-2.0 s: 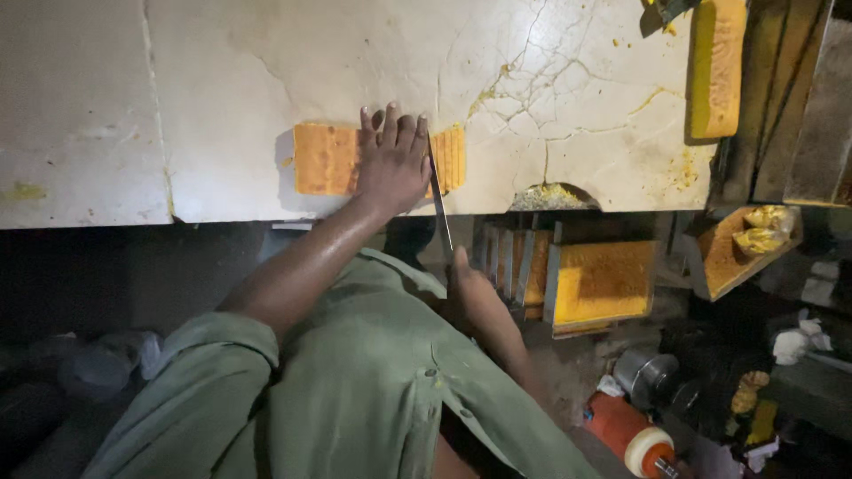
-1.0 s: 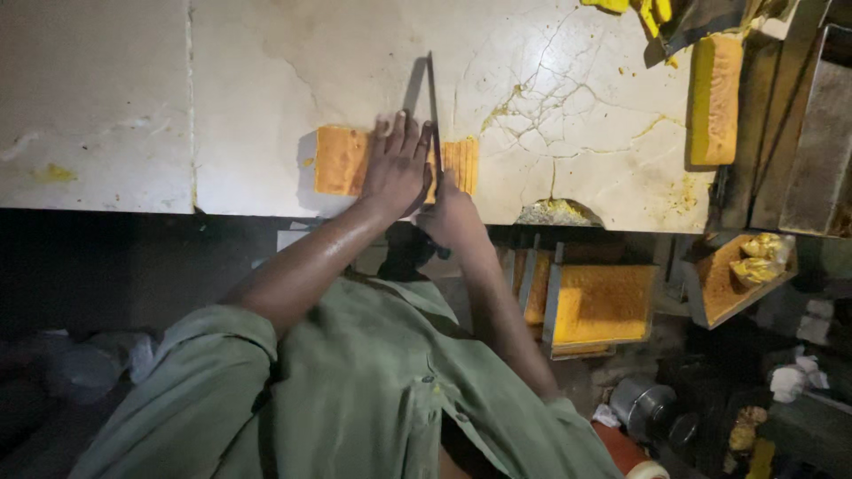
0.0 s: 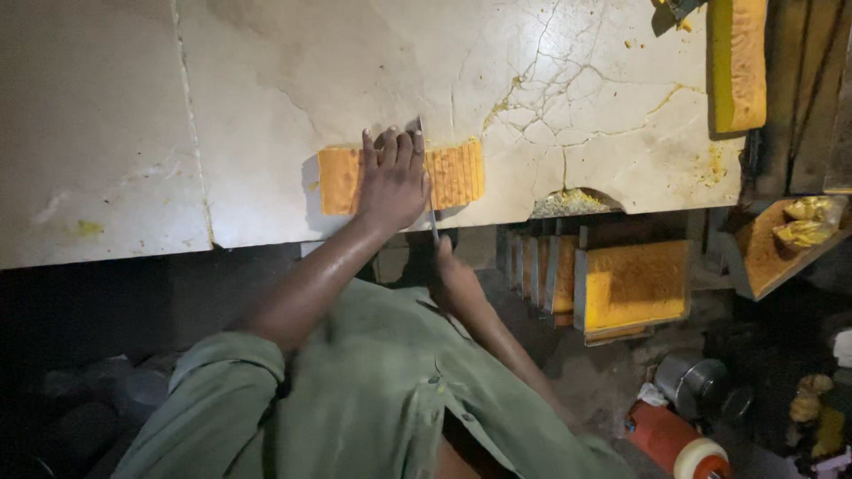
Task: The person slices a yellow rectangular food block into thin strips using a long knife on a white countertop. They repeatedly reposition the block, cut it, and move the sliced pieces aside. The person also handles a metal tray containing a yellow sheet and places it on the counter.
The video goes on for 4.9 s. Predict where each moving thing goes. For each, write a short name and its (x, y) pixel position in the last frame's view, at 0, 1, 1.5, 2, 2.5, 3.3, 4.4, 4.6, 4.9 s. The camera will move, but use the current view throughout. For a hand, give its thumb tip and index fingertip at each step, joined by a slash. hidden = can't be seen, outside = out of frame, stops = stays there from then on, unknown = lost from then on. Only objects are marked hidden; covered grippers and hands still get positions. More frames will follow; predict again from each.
long knife: (431, 210) (422, 192) (410, 147) (412, 169) (409, 206) (400, 184) (408, 234) (391, 204) (377, 152)
left hand: (425, 177)/(414, 135) (413, 174)/(402, 130) (407, 171)/(395, 128) (403, 172)/(392, 128) (402, 176)/(389, 131) (394, 178)/(381, 133) (385, 181)/(374, 137) (385, 183)/(370, 134) (375, 181)/(367, 136)
right hand: (431, 281)/(447, 232) (409, 263)/(435, 219) (400, 232)/(421, 192) (400, 239)/(427, 195) (409, 268)/(421, 244) (401, 263)/(420, 217) (393, 308)/(419, 259) (389, 280)/(404, 235) (371, 239)/(394, 206)

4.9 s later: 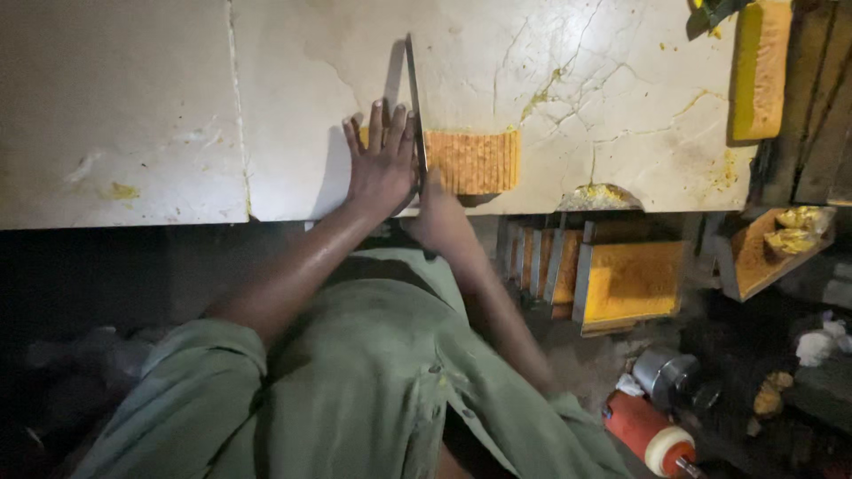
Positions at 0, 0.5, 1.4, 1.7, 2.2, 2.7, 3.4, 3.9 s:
long knife: (419, 133) (421, 154) (414, 183) (410, 172) (415, 211) (403, 178) (397, 208) (386, 125)
left hand: (413, 162)/(408, 115) (411, 160)/(406, 115) (404, 157)/(397, 111) (402, 159)/(397, 113) (397, 159)/(389, 111) (392, 155)/(382, 104) (387, 158)/(380, 109) (379, 157)/(374, 107)
right hand: (406, 220)/(430, 188) (408, 229)/(434, 180) (401, 266)/(427, 220) (391, 254)/(424, 206) (410, 262)/(422, 261) (392, 256)/(414, 209) (370, 284)/(403, 221) (377, 204)/(397, 168)

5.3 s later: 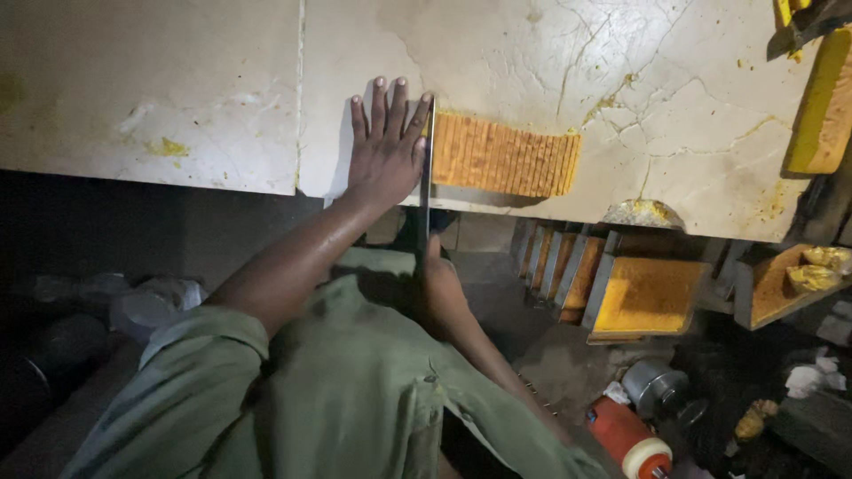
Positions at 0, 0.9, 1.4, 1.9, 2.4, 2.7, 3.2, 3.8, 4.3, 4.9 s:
long knife: (427, 193) (602, 208) (586, 92) (475, 5) outside outside outside outside (404, 39) outside
yellow cake loaf with browned top: (495, 156) (495, 156) (513, 152) (361, 41) outside outside outside hidden hidden hidden
left hand: (423, 142)/(424, 94) (291, 42)/outside (503, 166)/(510, 102) (312, 81)/(272, 31) outside outside outside outside (413, 79)/(401, 67) outside
right hand: (399, 273)/(426, 243) (551, 259)/(578, 243) (575, 169)/(584, 151) (463, 88)/(467, 72) outside outside outside outside (380, 128)/(388, 101) (372, 140)/(390, 115)

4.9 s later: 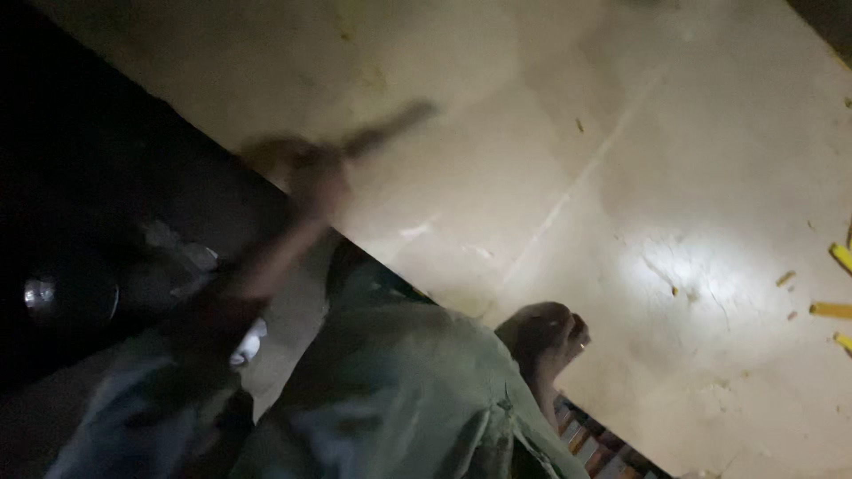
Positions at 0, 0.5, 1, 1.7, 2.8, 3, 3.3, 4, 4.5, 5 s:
long knife: (366, 144) (429, 120) (521, 126) (646, 134) outside outside outside (670, 453) (660, 433) (681, 394)
yellow cake loaf with browned top: hidden hidden hidden hidden outside outside outside (650, 348) (627, 364) (620, 372)
left hand: (349, 172)/(349, 162) (411, 111)/(412, 104) outside (617, 147)/(619, 132) outside outside outside (624, 439)/(640, 406) (645, 424)/(702, 389) (666, 415)/(686, 384)
right hand: (541, 321)/(563, 312) (547, 276)/(570, 279) (546, 271)/(565, 278) (548, 425)/(551, 426) outside outside outside outside (618, 476)/(652, 469) (647, 445)/(665, 432)

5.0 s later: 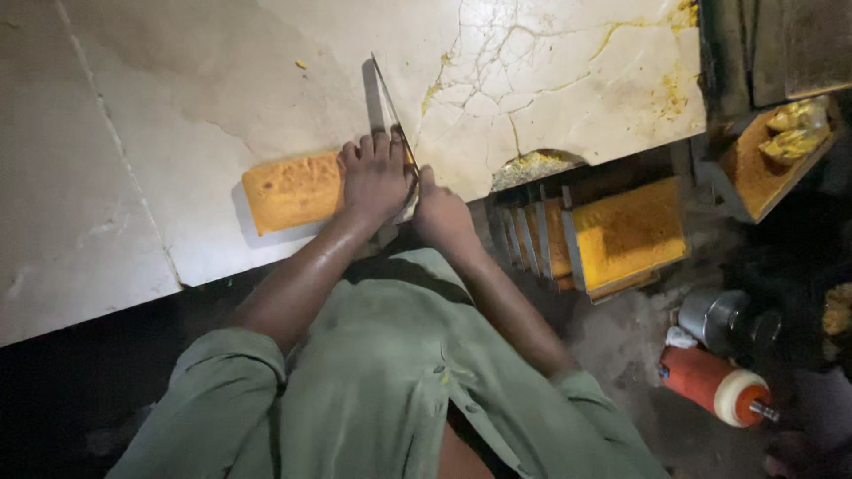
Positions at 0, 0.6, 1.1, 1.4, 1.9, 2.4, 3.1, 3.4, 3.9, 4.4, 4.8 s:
long knife: (405, 140) (432, 174) (411, 178) (396, 138) (402, 148) (405, 182) (396, 166) (388, 171) (373, 136) (385, 163) (401, 220)
yellow cake end slice: hidden (413, 156) (367, 22) stops
left hand: (411, 168)/(393, 129) (419, 204)/(420, 171) (393, 171)/(383, 136) (397, 164)/(381, 122) (398, 165)/(378, 122) (395, 169)/(375, 127) (392, 171)/(370, 129) (382, 167)/(360, 126) (374, 161)/(355, 124) (376, 170)/(354, 129) (372, 175)/(351, 133)
right hand: (427, 204)/(431, 179) (435, 246)/(444, 225) (437, 255)/(443, 222) (414, 204)/(420, 178) (412, 222)/(424, 181) (416, 256)/(429, 213) (415, 238)/(420, 199) (399, 253)/(409, 201) (387, 222)/(398, 179) (407, 245)/(417, 198) (406, 304)/(417, 240)

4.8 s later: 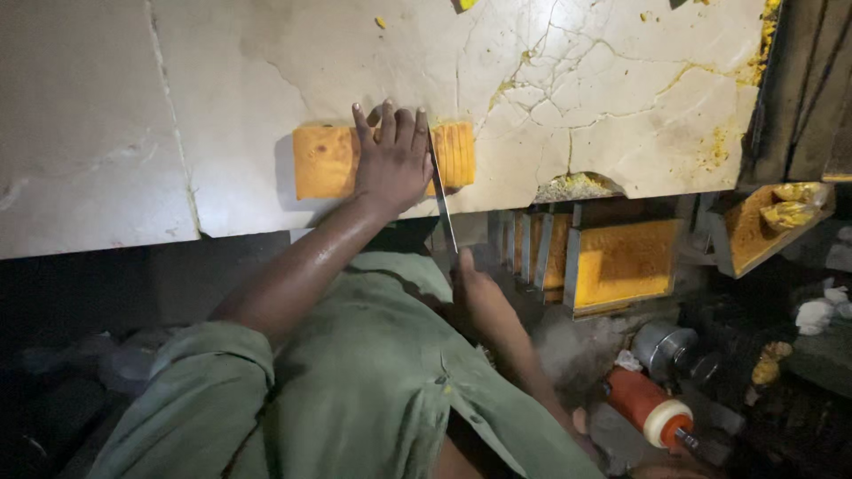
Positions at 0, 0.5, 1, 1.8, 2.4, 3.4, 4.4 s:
long knife: (443, 213) (427, 151) (420, 121) (422, 188) (409, 160) (403, 147) (390, 175)
left hand: (426, 160)/(416, 111) (421, 157)/(410, 109) (416, 150)/(405, 102) (409, 157)/(397, 110) (402, 155)/(388, 107) (392, 154)/(379, 107) (380, 148)/(366, 103)
right hand: (429, 299)/(455, 237) (418, 247)/(446, 204) (412, 207)/(436, 162) (419, 267)/(434, 224) (410, 249)/(428, 201) (398, 238)/(422, 190) (387, 269)/(412, 208)

